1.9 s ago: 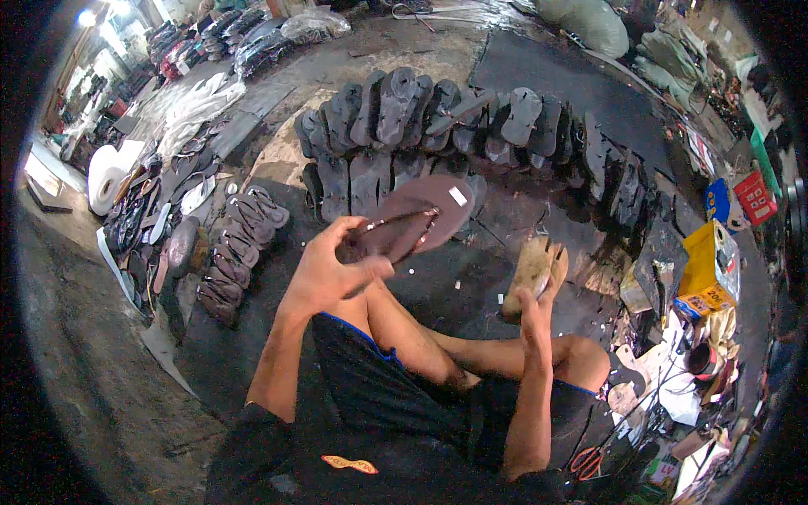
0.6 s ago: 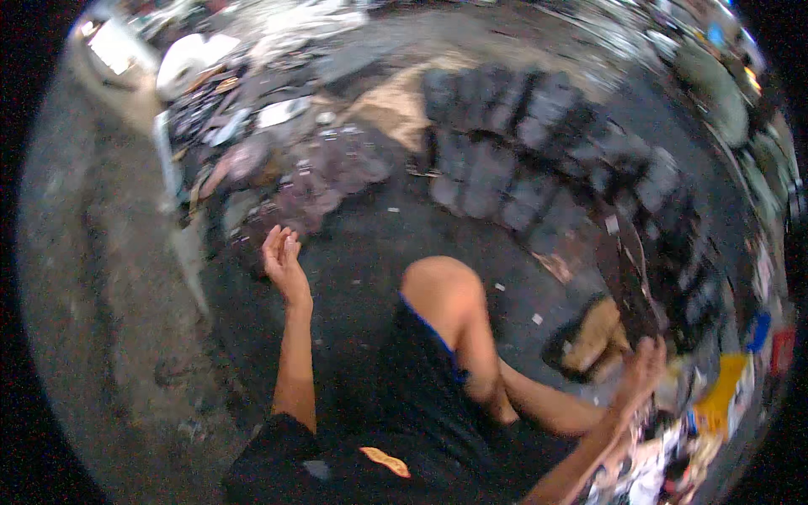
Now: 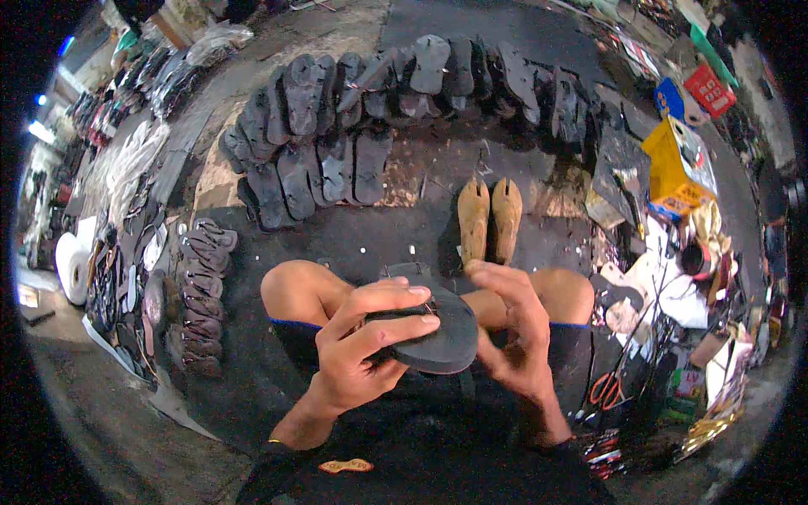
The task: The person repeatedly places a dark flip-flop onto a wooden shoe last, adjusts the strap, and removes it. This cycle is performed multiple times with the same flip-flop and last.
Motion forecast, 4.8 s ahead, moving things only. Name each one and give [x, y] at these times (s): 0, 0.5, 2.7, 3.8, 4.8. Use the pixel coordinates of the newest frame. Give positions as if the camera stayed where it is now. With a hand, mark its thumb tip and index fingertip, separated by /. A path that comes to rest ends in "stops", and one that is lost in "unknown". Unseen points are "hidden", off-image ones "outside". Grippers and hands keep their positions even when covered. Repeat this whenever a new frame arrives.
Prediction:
wooden shoe last: [473, 221] [473, 221] [397, 382] [470, 326] [476, 229]
dark brown flip-flop: [423, 322] [435, 324] [422, 360] [432, 311] [344, 232]
left hand: [425, 339]/[430, 318] [411, 320]/[414, 295] [361, 396]/[408, 383] [412, 341]/[419, 344] [341, 290]/[306, 243]
right hand: [466, 322]/[474, 274] [447, 325]/[446, 290] [451, 404]/[451, 423] [472, 392]/[453, 336] [469, 232]/[488, 207]

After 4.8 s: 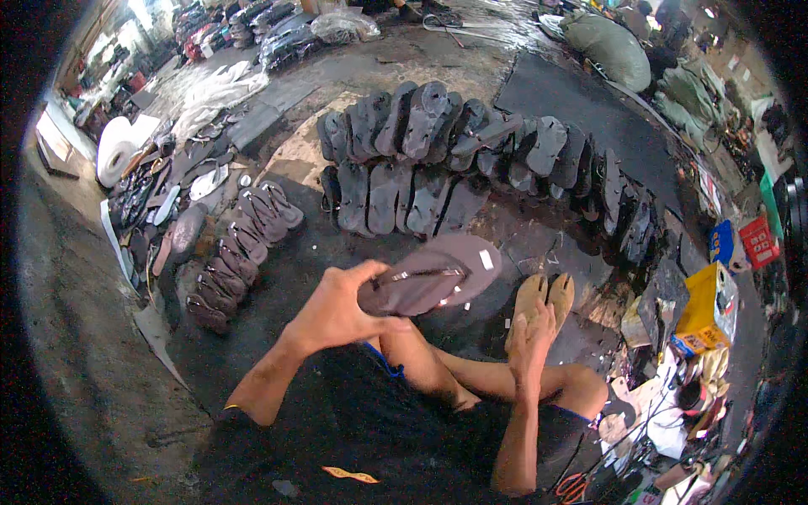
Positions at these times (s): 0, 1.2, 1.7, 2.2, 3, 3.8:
wooden shoe last: [559, 302] [559, 302] [559, 302] [559, 302] [489, 362] [457, 342]
dark brown flip-flop: [462, 206] [462, 253] [481, 362] [505, 380] [406, 261] [432, 310]
left hand: [410, 325]/[390, 270] [339, 270]/[342, 236] [463, 377]/[473, 348] [479, 381]/[495, 370] [378, 224]/[367, 197] [434, 293]/[444, 279]
right hand: [521, 310]/[543, 294] [484, 338]/[489, 313] [496, 382]/[525, 345] [499, 391]/[517, 361] [514, 391]/[502, 372] [451, 389]/[478, 356]

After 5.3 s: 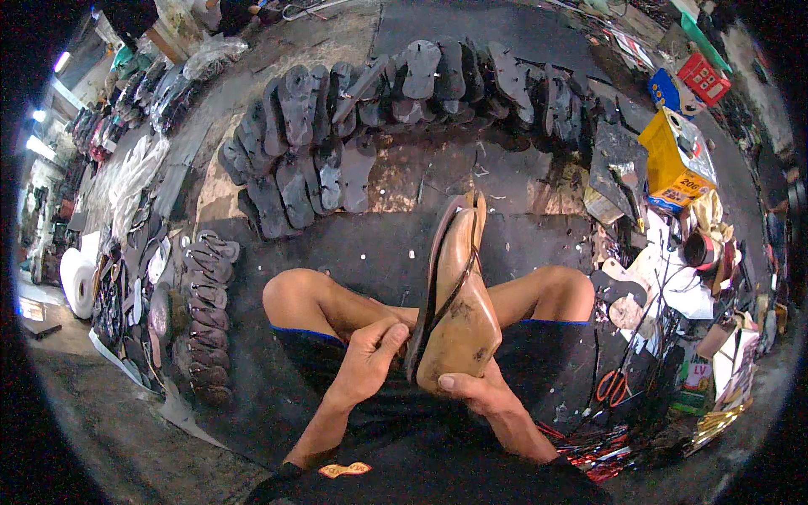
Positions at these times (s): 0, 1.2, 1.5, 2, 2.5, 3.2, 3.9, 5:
wooden shoe last: [460, 307] [523, 226] [504, 227] [504, 227] [504, 227] [504, 227] [504, 227] [394, 297]
dark brown flip-flop: [431, 290] [376, 240] [387, 246] [244, 246] [214, 416] [213, 407] stops
dark brown flip-flop: [357, 173] [357, 173] [357, 173] [357, 173] [390, 165] [419, 313] [454, 314] [290, 239]
left hand: [402, 327]/[414, 329] [352, 265]/[402, 246] [362, 266]/[419, 255] [285, 311]/[275, 295] [225, 421]/[230, 423] [400, 334]/[405, 294] [431, 321]/[439, 301] [277, 237]/[256, 200]
right hand: [438, 383]/[446, 319] [516, 229]/[541, 202] [483, 224]/[509, 175] [335, 207]/[338, 149] [407, 177]/[406, 158] [448, 315]/[447, 271] [458, 321]/[458, 287] [430, 342]/[438, 291]

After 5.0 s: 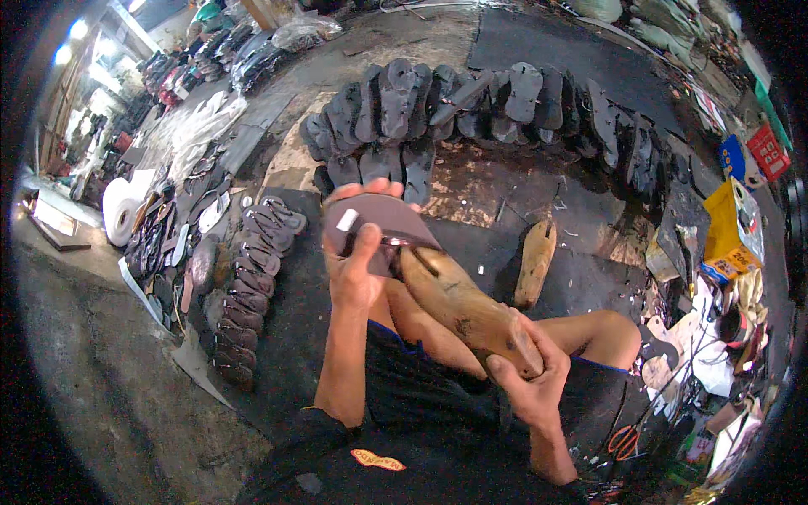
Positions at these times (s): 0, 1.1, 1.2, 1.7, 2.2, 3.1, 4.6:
wooden shoe last: [467, 309] [474, 323] [475, 311] [452, 317] [435, 393] [516, 337] hidden
dark brown flip-flop: [383, 231] [450, 264] [443, 276] [466, 299] [464, 373] [490, 316] [512, 299]
left hand: [374, 226]/[354, 184] [439, 233]/[446, 218] [442, 240]/[452, 225] [441, 319]/[460, 319] [402, 373]/[451, 373] [466, 350]/[478, 347] [511, 369]/[527, 351]
right hand: [491, 359]/[510, 312] [478, 371]/[508, 333] [480, 360]/[508, 324] [450, 376]/[473, 341] [486, 418]/[462, 429] [505, 402]/[484, 358] [496, 259]/[514, 176]

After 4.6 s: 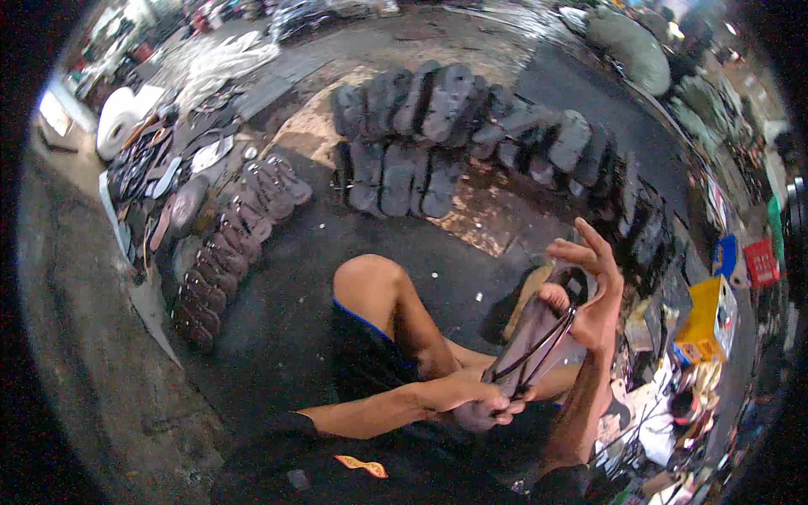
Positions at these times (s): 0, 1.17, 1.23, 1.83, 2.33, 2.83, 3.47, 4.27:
wooden shoe last: [525, 300] [525, 300] [525, 300] [525, 300] [525, 300] [541, 308] [490, 338] [430, 406]
dark brown flip-flop: [441, 182] [444, 322] [462, 331] [478, 382] [477, 366] [451, 257] [456, 291] [464, 395]
left hand: [507, 406]/[518, 390] [460, 329]/[446, 257] [467, 343]/[476, 298] [490, 388]/[516, 369] [483, 370]/[513, 363] [448, 215]/[456, 194] [498, 277]/[497, 239] [404, 410]/[443, 408]
right hand: [531, 303]/[570, 232] [471, 353]/[479, 334] [483, 356]/[497, 335] [515, 391]/[538, 364] [511, 373]/[514, 347] [542, 332]/[552, 312] [480, 391]/[513, 353] [466, 445]/[457, 465]

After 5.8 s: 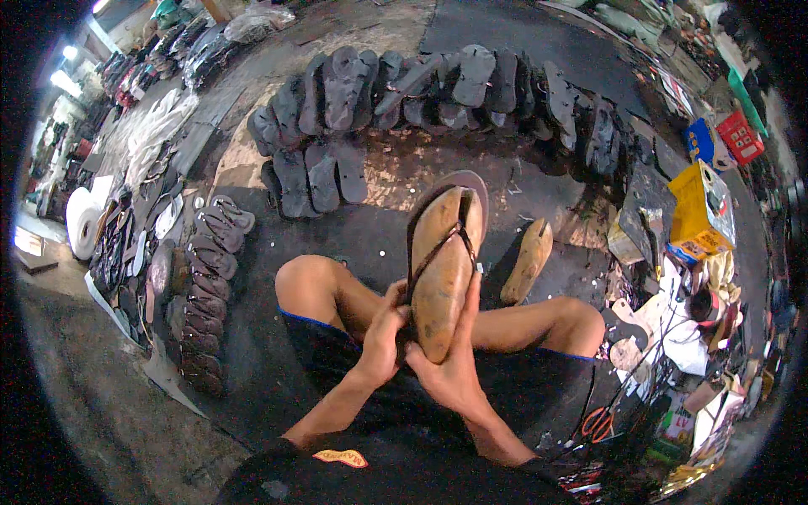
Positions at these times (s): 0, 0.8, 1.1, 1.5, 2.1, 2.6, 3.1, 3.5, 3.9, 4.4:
wooden shoe last: [443, 271] [485, 247] [498, 238] stops
wooden shoe last: [526, 261] [526, 261] [526, 261] [526, 261] [526, 261] [526, 261] [533, 249] [490, 288] [416, 310] [412, 289]
dark brown flip-flop: [439, 252] [370, 252] [191, 267] [205, 272] stops
dark brown flip-flop: [351, 172] [351, 172] [351, 172] [406, 163] [434, 325] [477, 334] [377, 236] [329, 226] [316, 229] [365, 253]
left hand: [400, 305]/[417, 283] [334, 296]/[324, 255] [202, 284]/[199, 283] [220, 295]/[222, 298] [419, 337]/[440, 316] [452, 339]/[469, 319] [346, 187]/[365, 156] [272, 200]/[263, 182] [295, 215]/[268, 179] [369, 223]/[371, 201]
right hand: [409, 346]/[480, 281] [418, 201]/[418, 198] [365, 200]/[369, 175] [451, 178]/[456, 165] [468, 319]/[476, 274] [473, 344]/[492, 303] [508, 258]/[539, 223] [529, 328]/[521, 305] [456, 337]/[460, 304] [434, 347]/[457, 309]

